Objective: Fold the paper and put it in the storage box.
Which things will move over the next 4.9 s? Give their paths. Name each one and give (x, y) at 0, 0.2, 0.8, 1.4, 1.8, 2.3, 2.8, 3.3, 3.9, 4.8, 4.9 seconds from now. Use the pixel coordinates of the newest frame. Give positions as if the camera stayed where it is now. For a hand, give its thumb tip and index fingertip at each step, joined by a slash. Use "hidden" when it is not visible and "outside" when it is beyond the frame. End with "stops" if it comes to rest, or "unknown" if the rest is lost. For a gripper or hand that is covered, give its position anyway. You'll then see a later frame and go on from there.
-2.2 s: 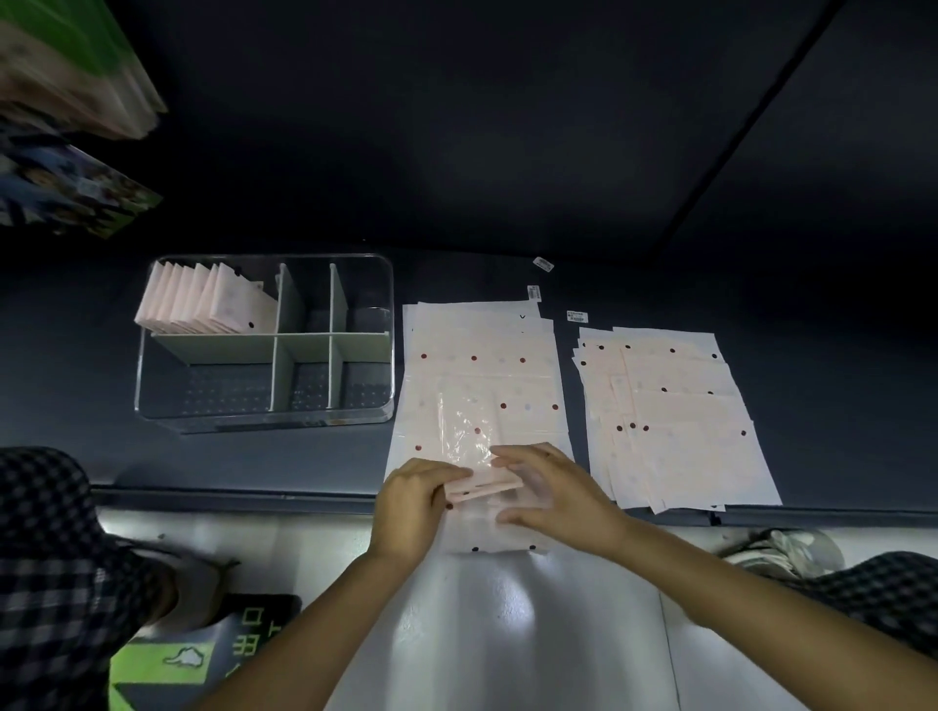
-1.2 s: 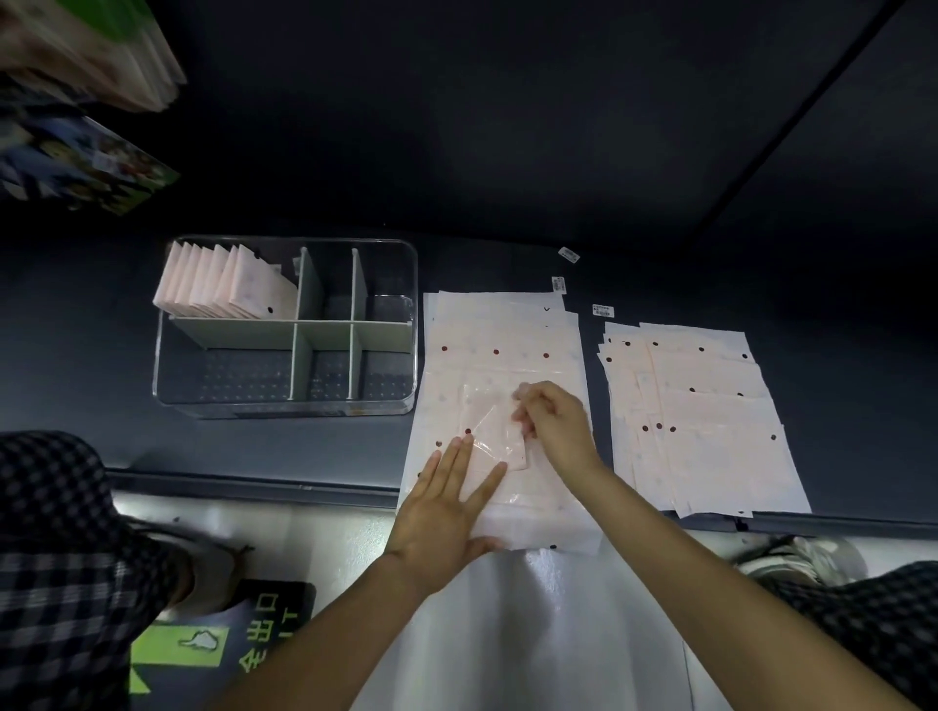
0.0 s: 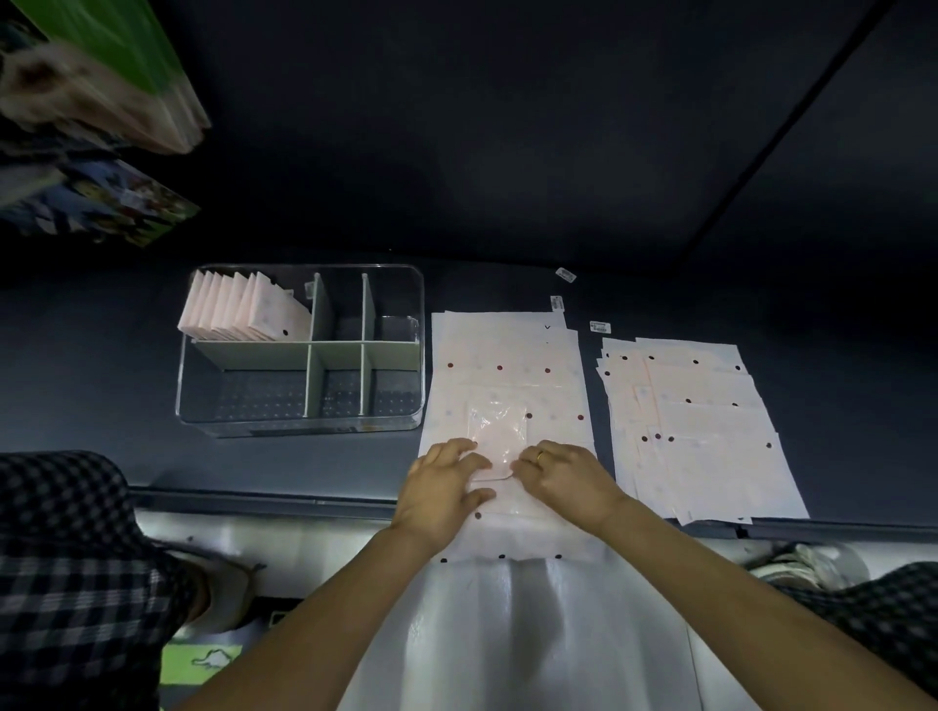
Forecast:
pink polka-dot plastic bag: (497, 440) (498, 446) (385, 298) (298, 299) (273, 300) (282, 306) stops
pink polka-dot plastic bag: (525, 419) (525, 419) (525, 419) (525, 419) (525, 419) (525, 419) (525, 419) (509, 455) (525, 424) (511, 444) (512, 443)
left hand: (492, 485)/(490, 455) (475, 447)/(486, 435) (291, 311)/(301, 312) (254, 313)/(264, 308) (252, 327)/(245, 317) (275, 317)/(270, 308) (455, 552)/(478, 477) (471, 531)/(491, 473) (505, 428)/(500, 393) (487, 502)/(497, 440) (471, 503)/(476, 437)
right hand: (549, 497)/(530, 478) (530, 455)/(527, 445) (399, 288)/(391, 290) (305, 284)/(306, 291) (236, 283)/(269, 315) (291, 254)/(305, 295) (563, 546)/(553, 486) (575, 511)/(573, 511) (576, 396)/(571, 408) (549, 519)/(548, 451) (562, 518)/(562, 452)

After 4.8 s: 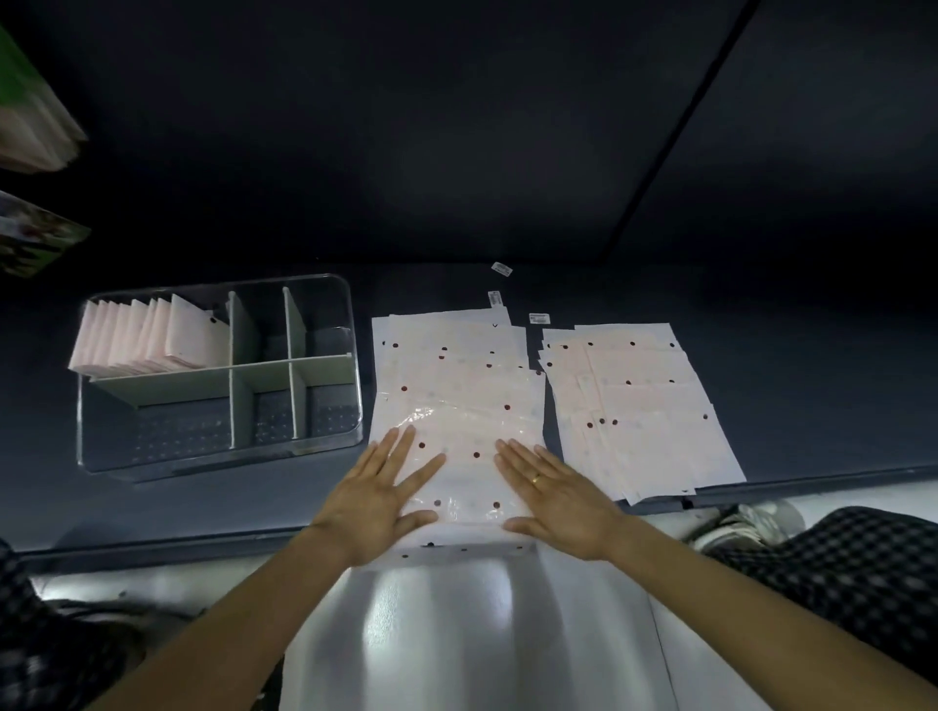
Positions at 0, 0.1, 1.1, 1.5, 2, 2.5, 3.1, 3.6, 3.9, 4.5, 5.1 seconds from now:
pink polka-dot plastic bag: (460, 447) (461, 446) (470, 444) (470, 444) (459, 443) (458, 439) (476, 458) (476, 436) (472, 439) (471, 452) (470, 438)
left hand: (437, 512)/(443, 446) (420, 516)/(421, 446) (410, 469)/(400, 440) (470, 497)/(451, 435) (468, 519)/(469, 459) (484, 501)/(473, 461) (460, 515)/(469, 461) (454, 461)/(444, 460) (458, 458)/(447, 427) (495, 547)/(491, 462) (485, 511)/(478, 446)
right hand: (503, 519)/(497, 451) (516, 516)/(511, 449) (514, 432)/(518, 439) (495, 410)/(501, 411) (484, 460)/(477, 418) (499, 436)/(499, 406) (488, 488)/(487, 469) (487, 460)/(498, 471) (493, 433)/(517, 459) (468, 421)/(450, 422) (481, 471)/(485, 463)

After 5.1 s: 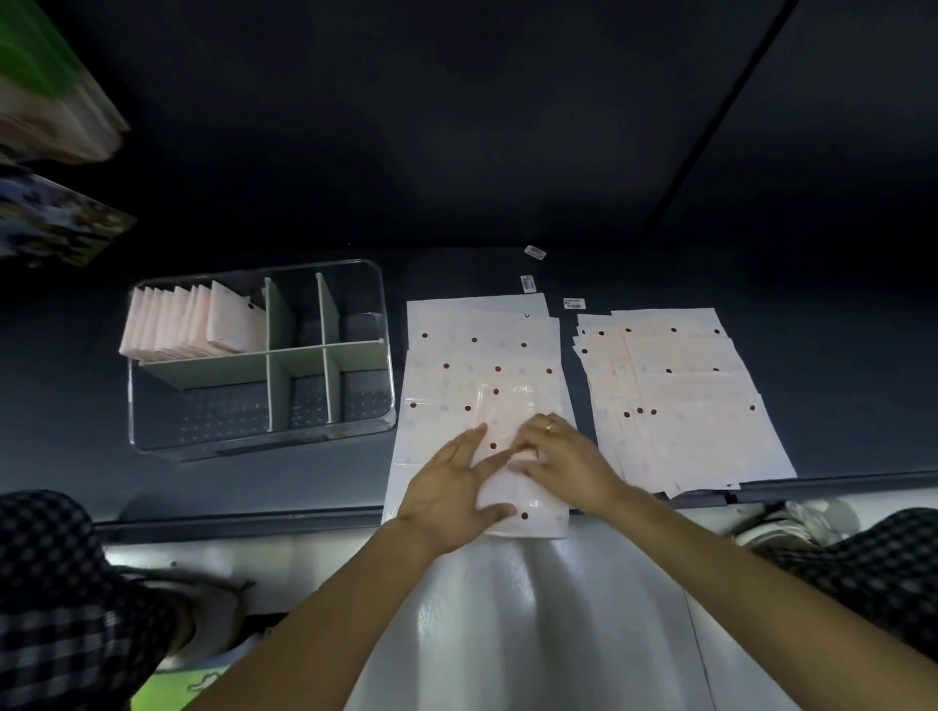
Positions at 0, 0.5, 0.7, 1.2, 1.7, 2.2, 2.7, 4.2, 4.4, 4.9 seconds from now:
pink polka-dot plastic bag: (501, 425) (497, 423) (501, 425) (477, 401) (268, 282) (232, 305) (215, 304) (243, 314) stops
pink polka-dot plastic bag: (462, 403) (462, 403) (462, 403) (462, 403) (462, 403) (462, 403) (462, 403) (485, 472) (489, 460) (488, 466)
left hand: (517, 499)/(510, 434) (494, 465)/(490, 431) (488, 463)/(490, 434) (477, 428)/(483, 402) (210, 323)/(225, 324) (193, 321)/(215, 322) (195, 326)/(198, 305) (445, 564)/(465, 488) (422, 547)/(460, 491) (423, 475)/(426, 483)
right hand: (513, 459)/(517, 451) (516, 457)/(523, 445) (506, 455)/(513, 433) (524, 401)/(493, 385) (307, 275)/(297, 278) (244, 296)/(246, 299) (226, 300)/(225, 326) (537, 546)/(517, 481) (563, 570)/(530, 497) (552, 493)/(552, 492)

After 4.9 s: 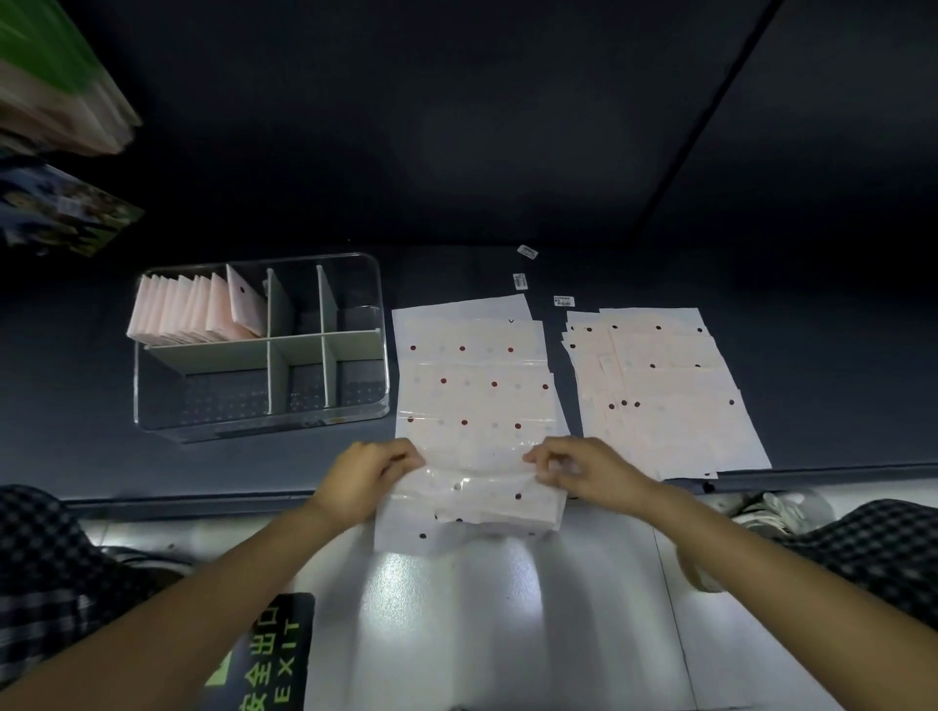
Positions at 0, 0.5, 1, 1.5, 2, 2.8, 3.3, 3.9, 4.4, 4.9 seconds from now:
pink polka-dot plastic bag: (478, 452) (480, 454) (475, 446) (500, 439) (494, 431) (498, 436) (498, 433) (487, 421) (488, 420) (466, 421)
left hand: (414, 458)/(418, 466) (433, 454)/(408, 403) (444, 422)/(444, 401) (425, 403)/(428, 403) (468, 537)/(469, 467) (449, 489)/(447, 472) (408, 506)/(429, 486) (414, 414)/(415, 418) (472, 486)/(462, 422) (474, 487)/(473, 426)
right hand: (537, 477)/(538, 476) (541, 424)/(545, 432) (451, 503)/(476, 410) (519, 409)/(520, 424) (508, 376)/(511, 360) (571, 512)/(573, 489) (541, 490)/(550, 461) (538, 409)/(542, 404) (534, 389)/(541, 396) (460, 427)/(457, 391)

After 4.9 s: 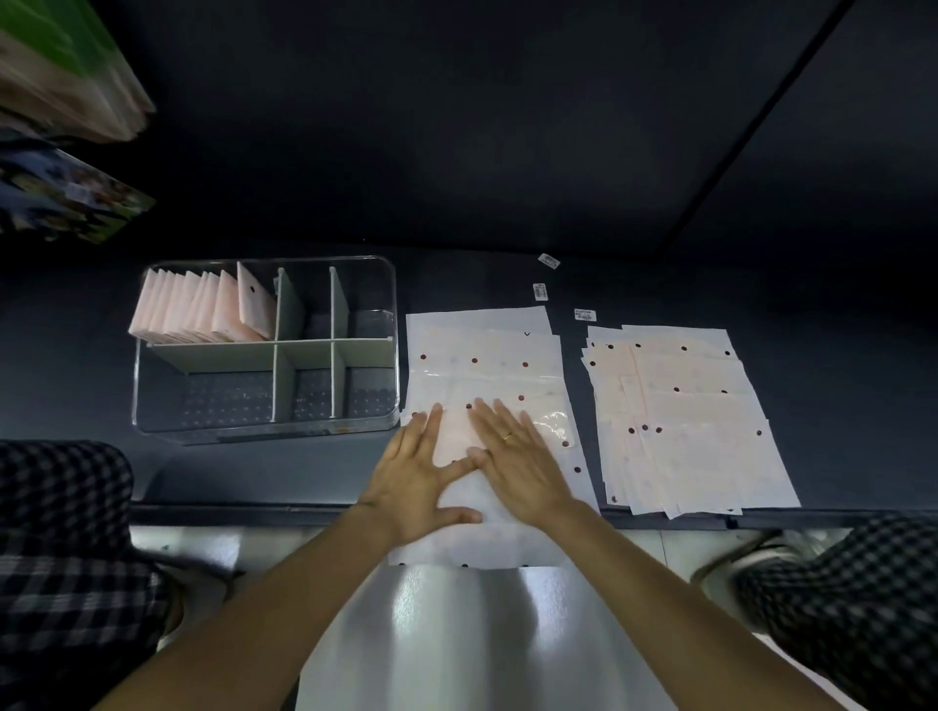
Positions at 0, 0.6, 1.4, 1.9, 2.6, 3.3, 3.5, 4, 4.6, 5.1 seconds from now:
pink polka-dot plastic bag: (476, 435) (501, 432) (510, 447) (506, 446) (504, 449) (503, 443) (494, 432) (378, 346) (278, 288) (252, 299)
left hand: (483, 511)/(485, 444) (493, 492)/(492, 443) (483, 476)/(477, 471) (519, 534)/(515, 462) (507, 553)/(519, 476) (496, 501)/(490, 459) (459, 427)/(468, 418) (336, 353)/(329, 349) (238, 323)/(230, 299) (227, 335)/(229, 310)
right hand: (471, 445)/(469, 405) (577, 448)/(562, 443) (528, 461)/(554, 478) (518, 446)/(540, 471) (512, 385)/(504, 380) (532, 482)/(534, 476) (528, 426)/(522, 421) (390, 326)/(396, 341) (289, 272)/(294, 274) (242, 290)/(252, 316)

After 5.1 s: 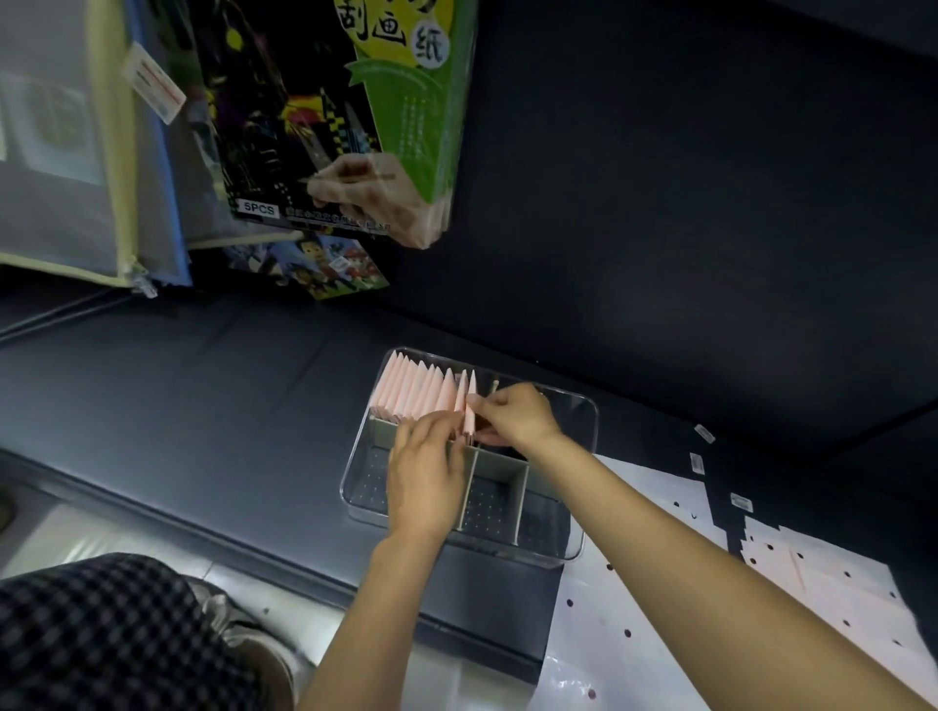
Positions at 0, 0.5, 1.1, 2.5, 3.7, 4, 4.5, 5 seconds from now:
pink polka-dot plastic bag: (623, 608) (623, 608) (623, 608) (658, 612) (651, 616) (654, 611) (672, 623) (658, 601)
left hand: (455, 436)/(459, 412) (547, 484)/(549, 475) outside/(618, 639) outside/(667, 654) (637, 696)/(627, 658) (633, 690)/(626, 639) (608, 616)/(616, 609) (681, 691)/(669, 607)
right hand: (469, 395)/(469, 419) (551, 437)/(550, 456) outside/(693, 650) (672, 553)/(665, 534) outside/(727, 680) (757, 701)/(746, 695) (741, 652)/(744, 636) (704, 594)/(733, 563)

